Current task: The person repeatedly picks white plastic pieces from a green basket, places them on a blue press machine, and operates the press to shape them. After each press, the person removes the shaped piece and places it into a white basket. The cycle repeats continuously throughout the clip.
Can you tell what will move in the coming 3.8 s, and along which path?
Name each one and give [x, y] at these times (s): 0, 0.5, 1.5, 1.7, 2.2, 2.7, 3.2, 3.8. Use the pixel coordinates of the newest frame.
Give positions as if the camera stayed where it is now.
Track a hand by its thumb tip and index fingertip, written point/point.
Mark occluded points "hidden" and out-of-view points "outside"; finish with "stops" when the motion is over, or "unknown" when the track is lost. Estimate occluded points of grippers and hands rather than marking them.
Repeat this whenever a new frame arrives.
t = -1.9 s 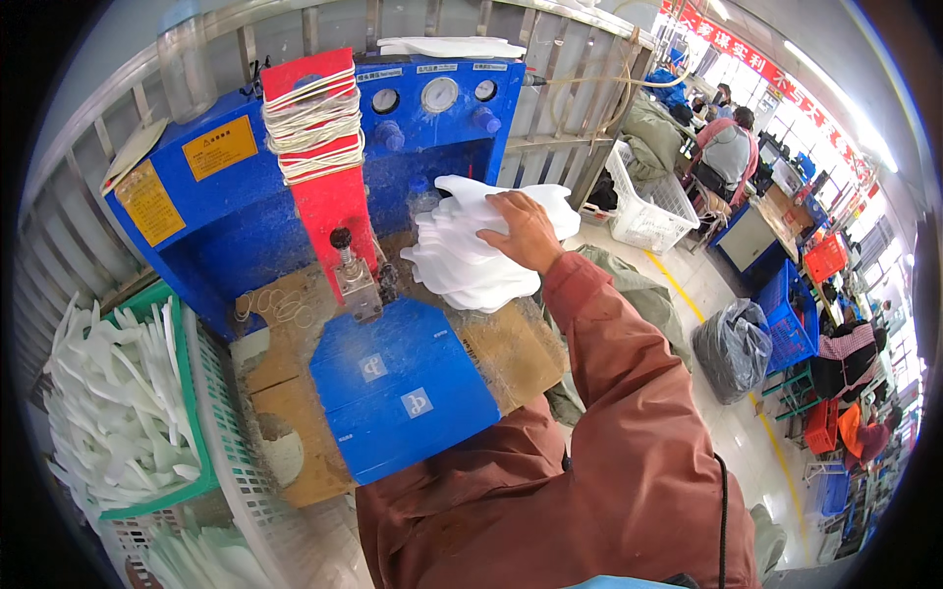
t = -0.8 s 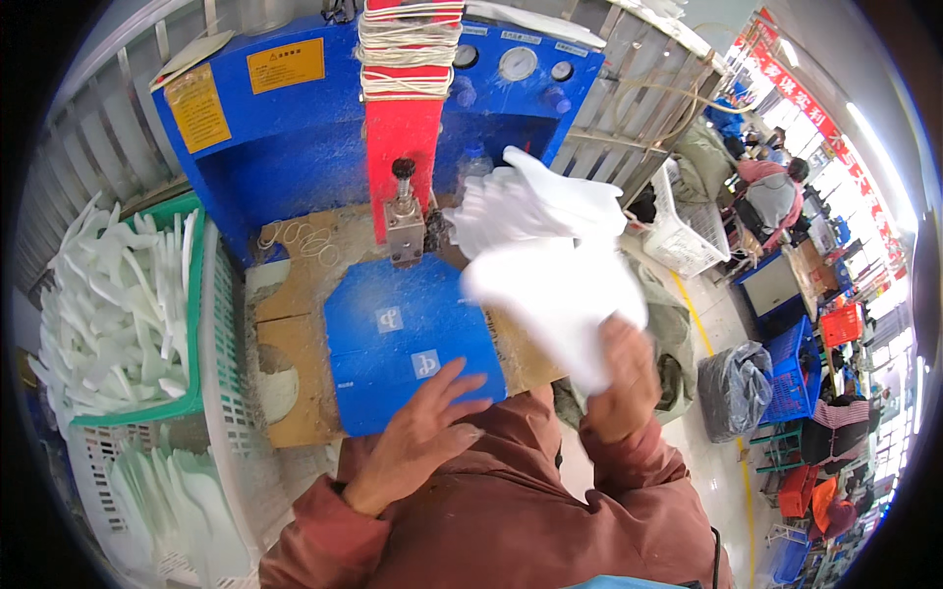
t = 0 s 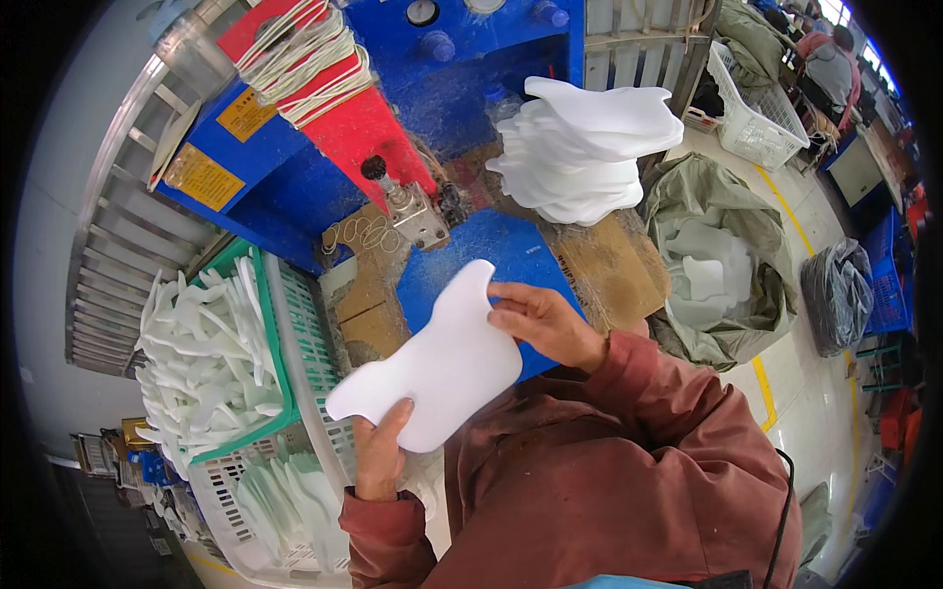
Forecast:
wide white winged foam sheet: [442, 368] [405, 352] [439, 309] [451, 297] [448, 274] [462, 282] [494, 282] [532, 282]
left hand: [406, 404]/[389, 372] [369, 385]/[355, 359] [398, 334]/[393, 310] [414, 321]/[410, 301] [392, 298]/[394, 285] [402, 302]/[403, 289] [431, 302]/[429, 279] [467, 299]/[464, 275]
right hand: [496, 310]/[479, 295] [457, 294]/[445, 279] [498, 251]/[486, 237] [515, 240]/[503, 225] [509, 212]/[502, 199] [527, 224]/[518, 212] [563, 231]/[553, 219] [602, 235]/[589, 222]

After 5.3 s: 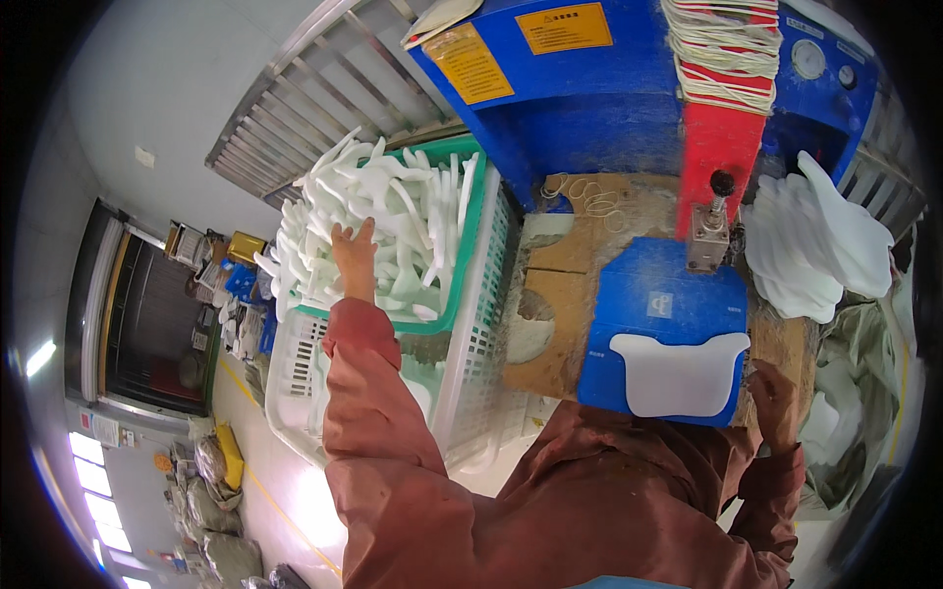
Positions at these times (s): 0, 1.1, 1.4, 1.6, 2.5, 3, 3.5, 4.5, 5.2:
narrow white curved foam pad: hidden [586, 437] [655, 422] [671, 412] [667, 369] [669, 367] [666, 367] [679, 361] [678, 363]
left hand: [366, 221]/[347, 221] [500, 432]/[517, 401] [585, 415]/[605, 378] [604, 388]/[613, 363] [611, 345]/[610, 333] [611, 345]/[609, 339] [609, 345]/[611, 337] [646, 354]/[661, 341] [639, 363]/[661, 350]
right hand: [757, 381]/[756, 367] [633, 476]/[627, 408] [666, 463]/[665, 409] [679, 440]/[679, 395] [666, 389]/[666, 354] [668, 384]/[666, 354] [669, 376]/[668, 364] [723, 353]/[721, 345] [712, 348]/[713, 333]

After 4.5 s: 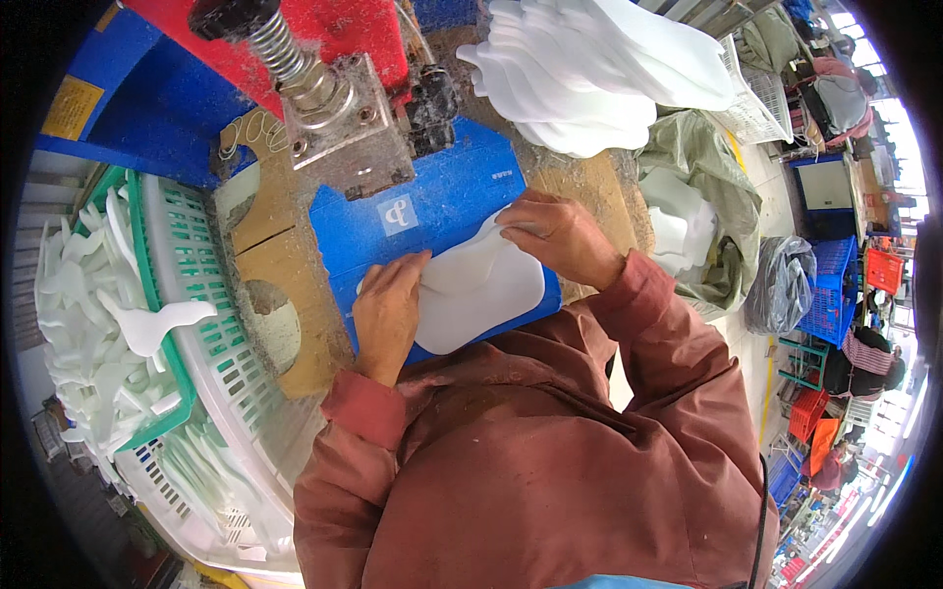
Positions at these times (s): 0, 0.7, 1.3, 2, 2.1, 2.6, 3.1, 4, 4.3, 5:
wide white winged foam sheet: [471, 297] [474, 292] [483, 289] [489, 279] [488, 277] [488, 275] [478, 283] [463, 348] [297, 525] [228, 500]
narrow white curved foam pad: [458, 269] [460, 267] [459, 264] [470, 253] [470, 251] [472, 251] [467, 259] [471, 280] [331, 377] hidden
left hand: [414, 279]/[425, 255] [412, 291]/[430, 264] [475, 264]/[475, 238] [478, 265]/[481, 244] [478, 265]/[480, 244] [477, 267]/[480, 245] [483, 266]/[484, 243] [475, 296]/[458, 255] [335, 417]/[290, 393] [209, 480]/[176, 462]
right hand: [511, 236]/[504, 226] [495, 230]/[488, 212] [501, 224]/[500, 199] [536, 215]/[534, 207] [535, 213]/[534, 206] [533, 211]/[534, 204] [538, 209]/[544, 204] [565, 226]/[542, 201] [535, 310]/[483, 259] [627, 55]/[644, 17]

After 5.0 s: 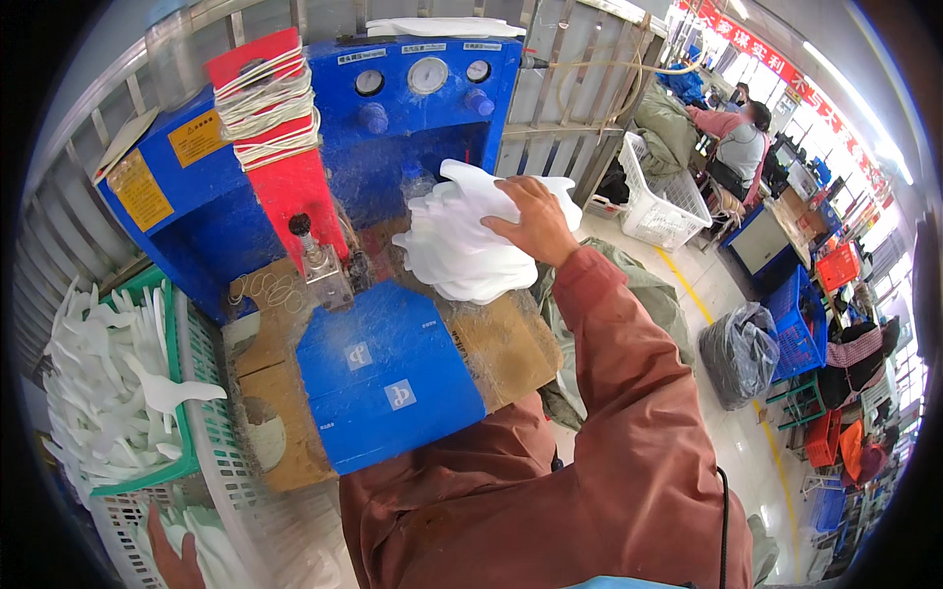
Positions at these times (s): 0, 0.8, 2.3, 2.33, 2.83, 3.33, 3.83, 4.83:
wide white winged foam sheet: [203, 548] hidden [196, 505] stops
wide white winged foam sheet: [508, 196] [538, 138] [301, 404] [301, 404] [313, 388] [343, 358] [352, 328] [394, 338]
left hand: [187, 538]/[157, 515] [377, 468]/[370, 427] [248, 442]/[235, 406] [248, 442]/[234, 405] [261, 425]/[249, 388] [294, 389]/[293, 361] [299, 355]/[301, 335] [339, 369]/[335, 339]
right hand: [488, 219]/[497, 187] [565, 156]/[558, 131] [354, 356]/[344, 342] [355, 355]/[344, 340] [370, 344]/[357, 328] [409, 313]/[401, 300] [418, 285]/[413, 272] [467, 306]/[455, 293]

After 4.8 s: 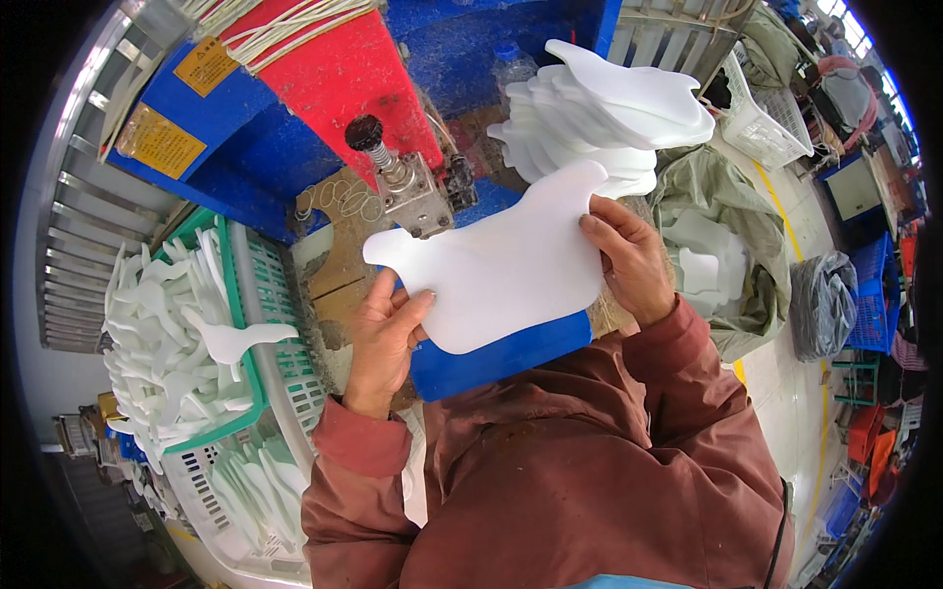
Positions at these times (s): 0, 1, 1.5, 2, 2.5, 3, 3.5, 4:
wide white winged foam sheet: [504, 271] [554, 277] [492, 326] stops
narrow white curved foam pad: [227, 342] [227, 342] [227, 342] [208, 341] [459, 356] [508, 346] [497, 321] [498, 321]
left hand: [428, 296]/[423, 257] [490, 290]/[488, 264] [317, 358]/[299, 320] [217, 367]/[196, 333] [398, 360]/[386, 326] [431, 360]/[426, 342] [425, 335]/[419, 321] [430, 332]/[424, 324]
right hand: [587, 222]/[571, 202] [643, 245]/[632, 222] [601, 280]/[597, 268] [576, 293]/[564, 272] [473, 389]/[445, 337] [533, 373]/[495, 343] [513, 344]/[484, 318] [508, 341]/[487, 318]

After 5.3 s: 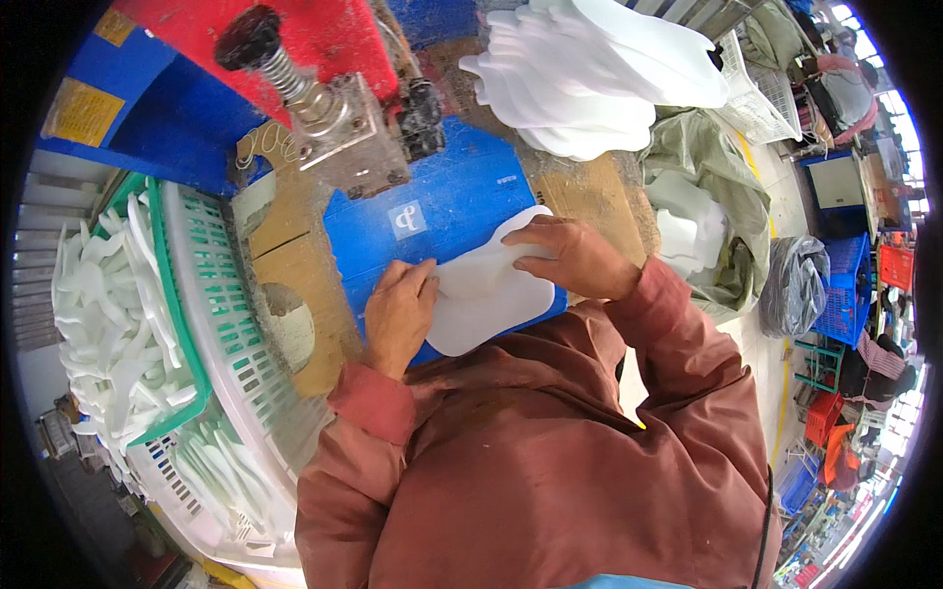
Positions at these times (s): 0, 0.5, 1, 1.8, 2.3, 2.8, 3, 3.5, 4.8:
wide white winged foam sheet: [483, 299] [484, 294] [479, 292] [485, 290] [488, 281] [483, 286] [483, 291] [472, 313] [257, 474]
narrow white curved foam pad: [471, 274] [472, 270] [474, 270] [475, 266] [480, 262] [479, 265] [485, 261] [483, 253] hidden
left hand: [435, 284]/[432, 265] [449, 286]/[435, 270] [449, 285]/[434, 270] [499, 275]/[496, 251] [497, 274]/[496, 250] [496, 275]/[497, 253] [509, 268]/[507, 249] [496, 253]/[478, 219] [252, 490]/[226, 476]
right hand: [523, 267]/[508, 244] [515, 234]/[512, 226] [510, 233]/[509, 226] [527, 227]/[528, 208] [548, 218]/[546, 210] [551, 210]/[549, 203] [565, 208]/[562, 206] [562, 191]/[552, 175] [654, 125]/[660, 90]

